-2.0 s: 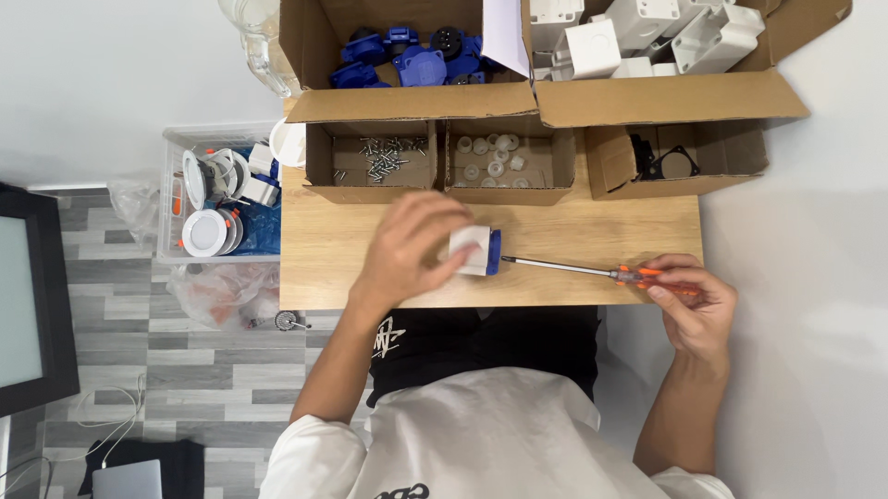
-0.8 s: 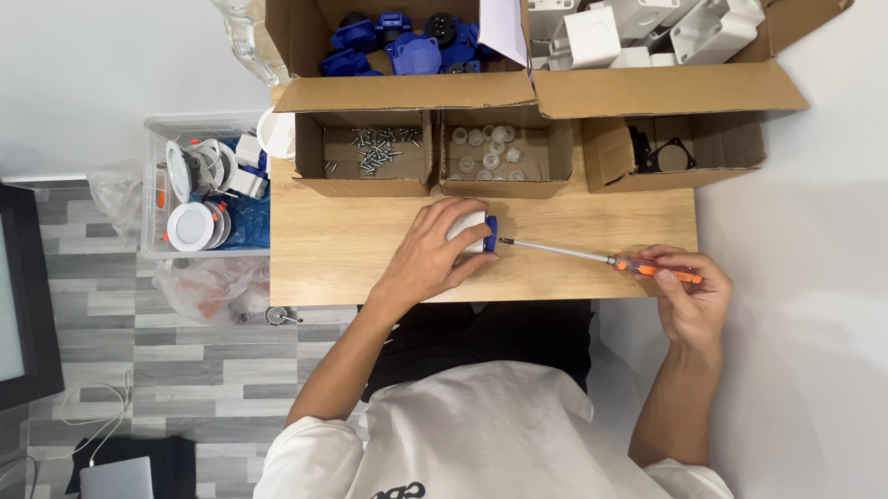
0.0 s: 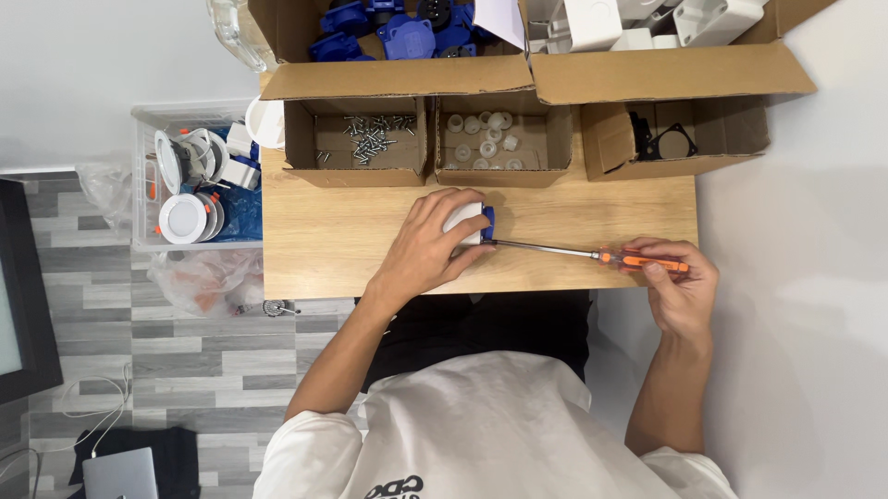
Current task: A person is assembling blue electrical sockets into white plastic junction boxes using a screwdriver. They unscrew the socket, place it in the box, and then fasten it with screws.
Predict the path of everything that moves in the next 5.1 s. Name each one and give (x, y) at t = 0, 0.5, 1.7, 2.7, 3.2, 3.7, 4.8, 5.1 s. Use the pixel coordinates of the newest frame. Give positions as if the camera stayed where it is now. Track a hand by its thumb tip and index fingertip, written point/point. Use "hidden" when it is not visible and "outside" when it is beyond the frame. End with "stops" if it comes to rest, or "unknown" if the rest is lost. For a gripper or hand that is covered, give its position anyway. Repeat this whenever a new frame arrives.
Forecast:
right hand: (646, 260)/(647, 253) (652, 257)/(648, 248) (642, 250)/(638, 230) (635, 266)/(649, 249) (639, 253)/(641, 245) (638, 243)/(627, 234) (647, 246)/(629, 240) (637, 263)/(644, 250)

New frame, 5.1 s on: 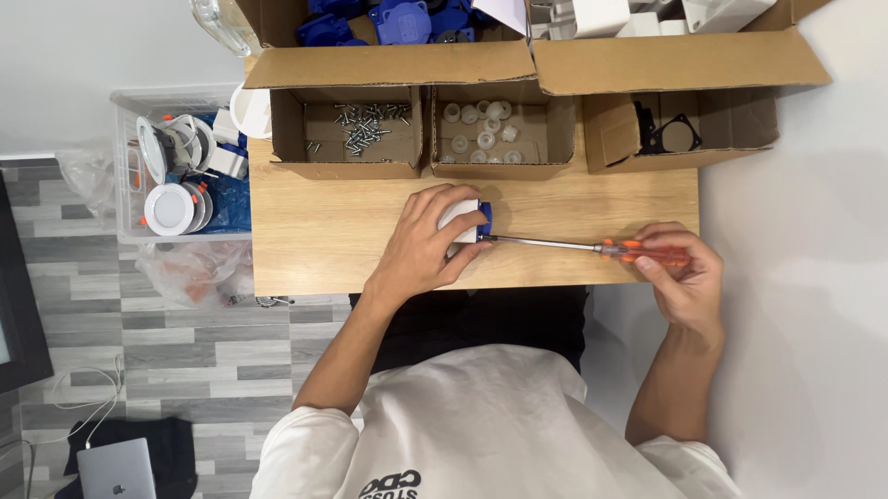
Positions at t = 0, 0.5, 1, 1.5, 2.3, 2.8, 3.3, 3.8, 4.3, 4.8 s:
right hand: (637, 258)/(646, 245) (636, 255)/(635, 240) (652, 242)/(630, 242) (620, 265)/(632, 234) (631, 265)/(639, 247) (640, 255)/(631, 242) (650, 243)/(627, 243) (628, 269)/(636, 232) (627, 272)/(646, 243) (627, 269)/(643, 250)

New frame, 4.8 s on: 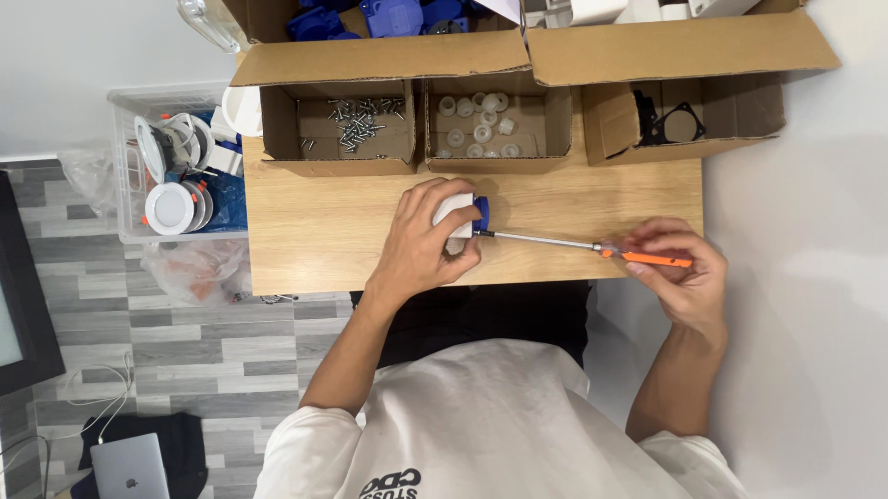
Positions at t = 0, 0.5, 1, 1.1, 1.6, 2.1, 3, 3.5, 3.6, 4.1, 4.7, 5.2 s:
orange-handled screwdriver: (590, 245) (592, 245) (594, 246) (595, 245) (597, 249) (598, 253) (604, 254) (610, 250) (611, 249) (616, 242) (600, 243) (594, 249)
left hand: (475, 235)/(480, 216) (475, 233)/(479, 221) (476, 230)/(474, 222) (475, 231)/(475, 223) (480, 229)/(475, 223) (477, 228)/(475, 235) (495, 240)/(485, 231) (388, 129)/(368, 105) (393, 143)/(374, 117) (487, 241)/(473, 194) (485, 245)/(479, 225) (485, 244)/(481, 221)
right hand: (629, 264)/(646, 244) (633, 261)/(651, 245) (640, 256)/(651, 244) (639, 262)/(656, 251) (654, 248)/(646, 247) (645, 278)/(664, 282) (655, 283)/(681, 287) (663, 281)/(693, 287) (665, 279)/(693, 286) (691, 253)/(693, 249) (669, 246)/(672, 246) (657, 249)/(659, 247)

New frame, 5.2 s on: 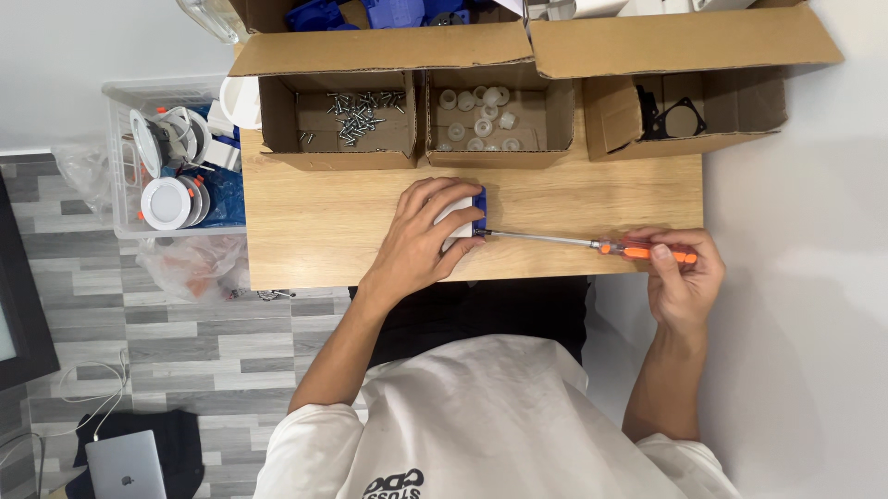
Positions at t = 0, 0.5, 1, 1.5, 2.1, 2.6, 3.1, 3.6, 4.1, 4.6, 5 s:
right hand: (656, 244)/(659, 242) (639, 247)/(632, 241) (628, 260)/(642, 246) (627, 253)/(634, 234) (637, 240)/(630, 230) (646, 236)/(626, 230) (629, 257)/(643, 235) (629, 251)/(633, 234) (639, 242)/(631, 226) (619, 260)/(629, 230) (627, 263)/(646, 252)

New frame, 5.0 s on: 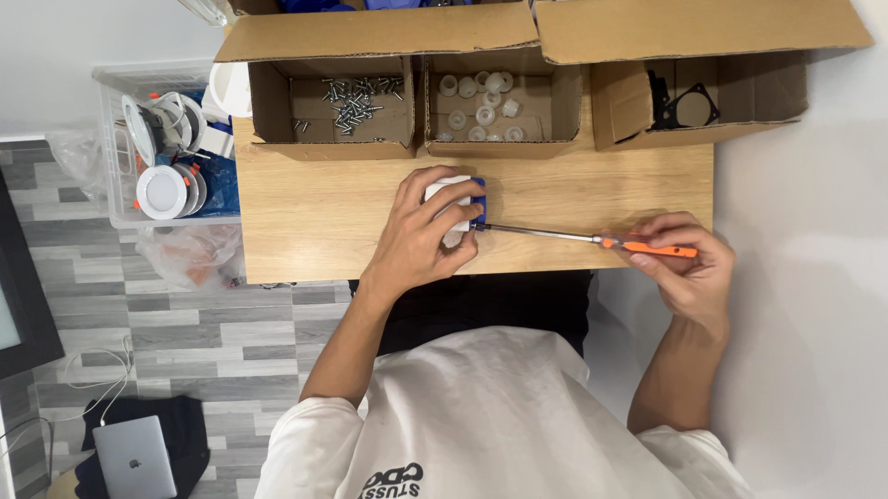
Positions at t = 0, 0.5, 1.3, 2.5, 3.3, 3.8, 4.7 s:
orange-handled screwdriver: (592, 238) (592, 236) (596, 236) (597, 217) (571, 205) stops
white plastic junction box: (448, 202) (449, 201) (447, 202) (448, 211) (454, 217) (444, 213) (431, 210)
blue electrical socket: (479, 201) (478, 201) (478, 201) (479, 210) (483, 211) (485, 210) (495, 274)
black square gasket: hidden hidden hidden hidden hidden (480, 208) (496, 276)
small metal screw: hidden (481, 226) (481, 226) (443, 172) hidden hidden hidden
left hand: (471, 227)/(476, 213) (469, 228)/(476, 212) (471, 225)/(479, 214) (439, 180)/(429, 177) (478, 212)/(475, 204) (455, 208)/(463, 179) (461, 261)/(497, 243)
right hand: (633, 258)/(653, 247) (643, 244)/(644, 234) (637, 254)/(655, 247) (628, 234)/(645, 229) (527, 236)/(531, 201) (483, 242)/(479, 175) (489, 305)/(498, 245)

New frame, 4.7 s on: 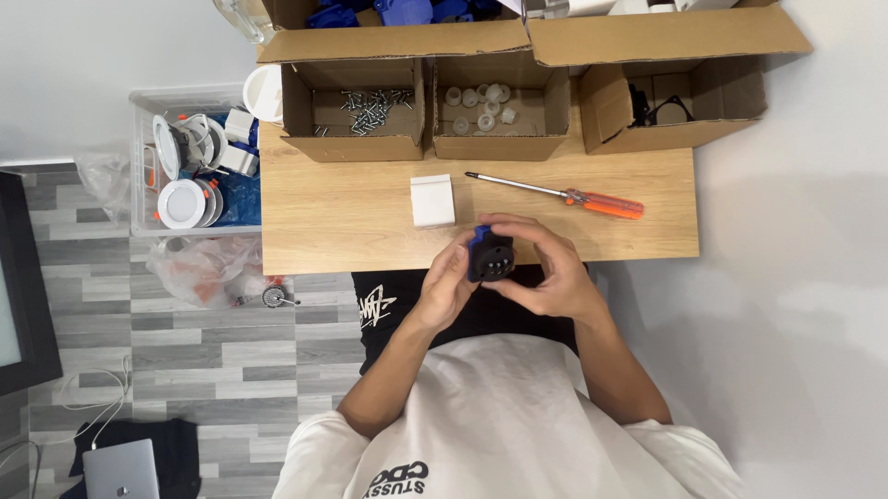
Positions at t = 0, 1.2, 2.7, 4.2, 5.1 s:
orange-handled screwdriver: (556, 193) (556, 193) (556, 193) (556, 193) (571, 234)
blue electrical socket: (490, 255) (486, 256) (464, 266) (471, 268) (459, 226)
black square gasket: (491, 259) (492, 264) (582, 215) hidden hidden
left hand: (459, 248)/(492, 233) (456, 246)/(490, 227) (448, 291)/(470, 231) (465, 314)/(470, 229) (478, 258)/(465, 203)
right hand: (484, 285)/(492, 225) (514, 258)/(509, 261) (594, 242)/(596, 249) (591, 186)/(595, 173) (586, 255)/(572, 227)

